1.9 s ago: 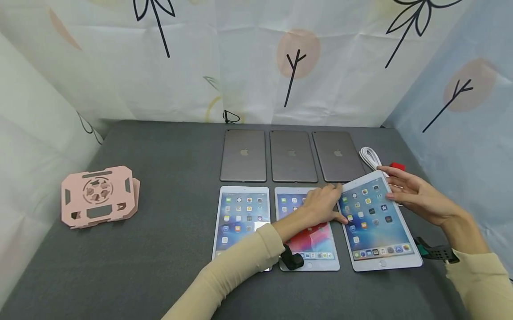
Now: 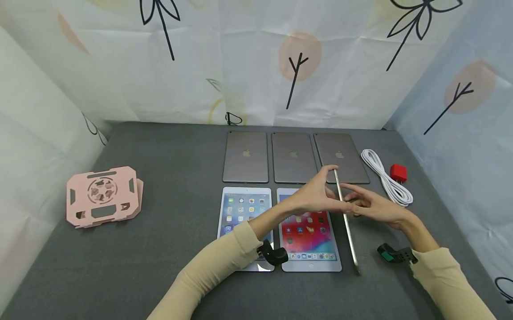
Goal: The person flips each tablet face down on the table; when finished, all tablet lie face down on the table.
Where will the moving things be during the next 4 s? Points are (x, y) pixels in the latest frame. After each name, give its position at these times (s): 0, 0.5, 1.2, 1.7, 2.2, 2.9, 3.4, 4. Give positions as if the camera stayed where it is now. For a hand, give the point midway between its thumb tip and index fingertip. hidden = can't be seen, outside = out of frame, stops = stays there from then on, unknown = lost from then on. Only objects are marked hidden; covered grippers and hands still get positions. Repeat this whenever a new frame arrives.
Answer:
gold tablet with white front: (348, 221) (355, 222) (365, 223) stops
left hand: (345, 186) (342, 191) (341, 200) (340, 203) (340, 207) (341, 206) (341, 203) (317, 195)
right hand: (345, 197) (357, 193) (370, 194) (366, 198) (366, 199) (367, 200) (365, 199) (339, 190)

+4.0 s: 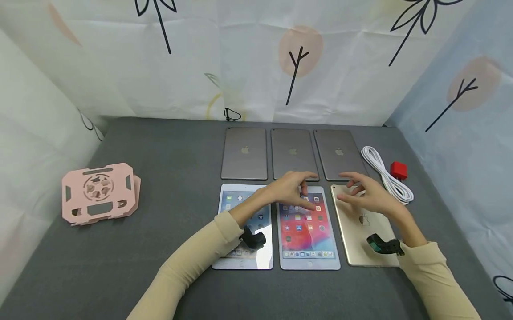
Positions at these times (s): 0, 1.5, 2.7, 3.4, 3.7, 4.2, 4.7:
gold tablet with white front: (307, 227) (308, 226) (316, 224) (336, 221) (343, 220) (339, 218) (335, 218)
left hand: (316, 193) (283, 200) (294, 199) (316, 199) (324, 198) (326, 188) (330, 176)
right hand: (339, 188) (317, 198) (330, 185) (346, 179) (348, 175) (339, 173) (334, 172)

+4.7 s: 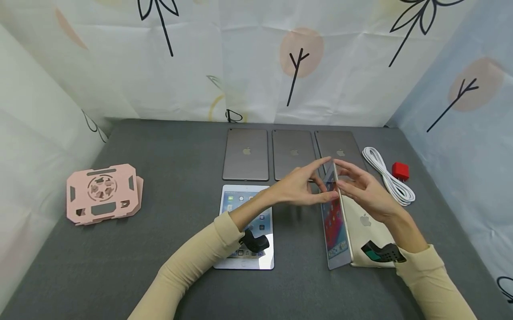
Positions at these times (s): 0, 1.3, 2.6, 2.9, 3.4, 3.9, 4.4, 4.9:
gold tablet with white front: (336, 218) (312, 220) (306, 222) stops
left hand: (331, 176) (298, 185) (283, 197) (284, 198) (285, 200) (285, 200) (275, 201) (232, 199)
right hand: (334, 173) (317, 196) (315, 195) (315, 196) (316, 197) (315, 197) (305, 195) (276, 197)

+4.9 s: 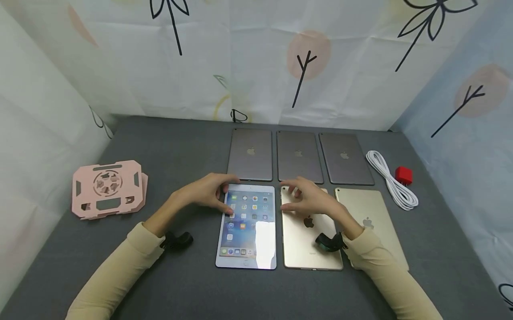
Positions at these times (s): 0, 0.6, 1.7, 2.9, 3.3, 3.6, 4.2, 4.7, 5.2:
gold tablet with white front: (248, 226) (248, 226) (245, 223) (279, 220) (282, 220) (281, 218) (269, 214) (262, 216) (253, 218)
left hand: (236, 199) (229, 201) (231, 201) (267, 200) (272, 201) (272, 200) (270, 176) (263, 177) (246, 180)
right hand: (280, 197) (272, 200) (270, 191) (295, 183) (294, 180) (288, 178) (272, 180) (267, 195) (265, 198)

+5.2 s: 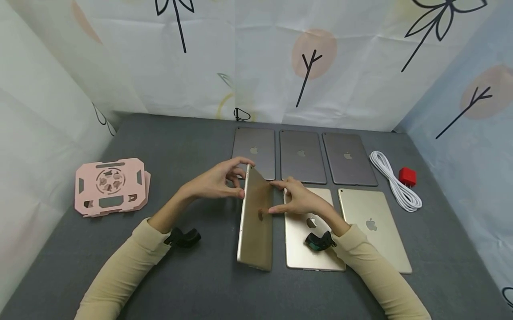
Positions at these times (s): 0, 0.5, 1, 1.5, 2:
left hand: (250, 180) (239, 185) (230, 192) (235, 194) unknown

